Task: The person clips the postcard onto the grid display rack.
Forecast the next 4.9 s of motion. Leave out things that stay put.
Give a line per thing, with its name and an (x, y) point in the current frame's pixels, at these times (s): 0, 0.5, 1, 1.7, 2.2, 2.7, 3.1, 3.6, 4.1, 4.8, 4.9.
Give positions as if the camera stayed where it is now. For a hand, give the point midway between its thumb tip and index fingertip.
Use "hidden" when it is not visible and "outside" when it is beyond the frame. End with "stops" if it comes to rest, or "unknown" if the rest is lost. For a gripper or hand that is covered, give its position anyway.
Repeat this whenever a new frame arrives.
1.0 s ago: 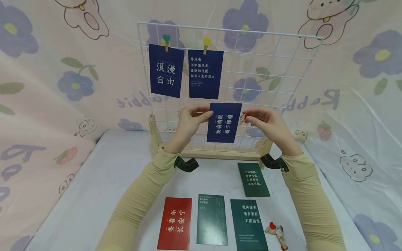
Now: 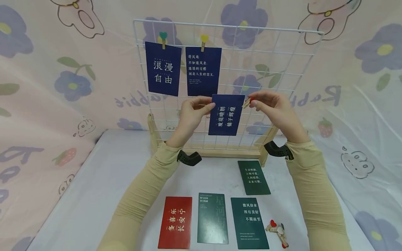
blue postcard with sideways text: (226, 115) (229, 108) (231, 99) (236, 89) (236, 83) (237, 80) (237, 76) stops
wooden clip with red heart: (247, 102) (247, 95) (247, 86) (250, 72) (250, 66) (251, 61) (251, 53) (251, 48) (248, 47) stops
left hand: (215, 102) (217, 95) (219, 85) (225, 74) (225, 67) (226, 64) (226, 62) (227, 58) stops
right hand: (253, 100) (253, 92) (253, 82) (256, 67) (256, 60) (257, 54) (257, 47) (256, 41) (254, 40) (252, 37) (252, 37)

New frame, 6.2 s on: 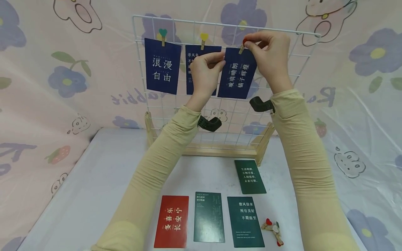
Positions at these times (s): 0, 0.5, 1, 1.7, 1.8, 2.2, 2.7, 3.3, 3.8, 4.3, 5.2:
left hand: (227, 54) (225, 56) (224, 61) (219, 97) (220, 102) (218, 118) (217, 141) (223, 158) (227, 161) (231, 162) (234, 161)
right hand: (247, 36) (252, 37) (260, 48) (256, 90) (254, 94) (254, 111) (255, 134) (262, 163) (273, 173) (276, 192) (277, 202)

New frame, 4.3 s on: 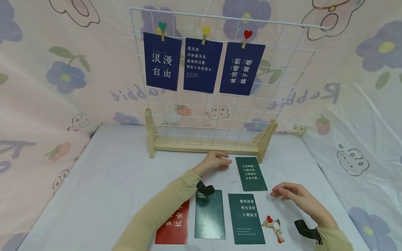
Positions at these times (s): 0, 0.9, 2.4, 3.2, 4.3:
left hand: (232, 160) (235, 159) (240, 161) (241, 163) (239, 164)
right hand: (278, 191) (278, 201) (277, 202) (273, 213) (270, 217)

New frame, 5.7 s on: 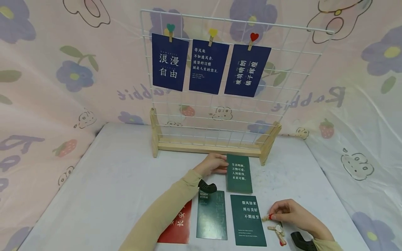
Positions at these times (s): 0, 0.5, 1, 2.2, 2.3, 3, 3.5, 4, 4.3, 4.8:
dark green postcard with four text lines: (239, 173) (235, 173) (233, 174) (238, 170) (238, 170) (242, 165) (245, 154) (250, 142) (255, 135) (260, 119)
wooden clip with red heart: (268, 218) (267, 209) (266, 202) (260, 180) (259, 177) (259, 162) (263, 153) (265, 142) (268, 134) (277, 117)
left hand: (230, 163) (226, 163) (224, 162) (229, 157) (230, 157) (233, 153) (237, 142) (240, 130) (245, 123) (249, 107)
right hand: (274, 218) (274, 211) (272, 201) (265, 180) (265, 178) (263, 163) (270, 155) (272, 144) (275, 134) (285, 118)

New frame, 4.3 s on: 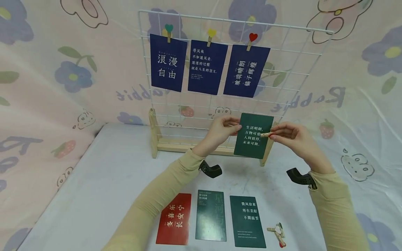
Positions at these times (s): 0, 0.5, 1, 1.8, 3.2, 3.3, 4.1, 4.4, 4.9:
dark green postcard with four text lines: (254, 136) (259, 119) (265, 109) (273, 95) (278, 81) (278, 80) (285, 79) (284, 76) (285, 76)
wooden clip with red heart: (267, 135) (276, 118) (281, 107) (286, 90) (303, 59) (302, 59) (301, 46) (301, 47) (298, 48)
left hand: (244, 124) (248, 107) (254, 98) (263, 84) (269, 69) (269, 69) (274, 65) stops
right hand: (275, 134) (285, 119) (289, 107) (295, 89) (313, 55) (313, 55) (311, 38) stops

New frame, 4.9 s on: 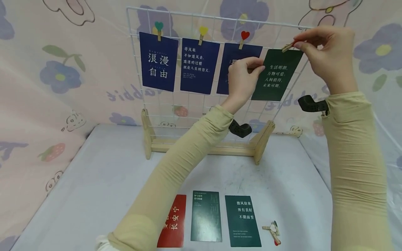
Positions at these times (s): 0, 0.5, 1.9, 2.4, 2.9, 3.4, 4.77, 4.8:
left hand: (268, 62) (267, 62) (258, 72) (247, 93) (222, 115) (202, 135) (164, 162) (163, 163)
right hand: (300, 36) (298, 36) (294, 58) (286, 78) (277, 95) (263, 120) (266, 159) (266, 160)

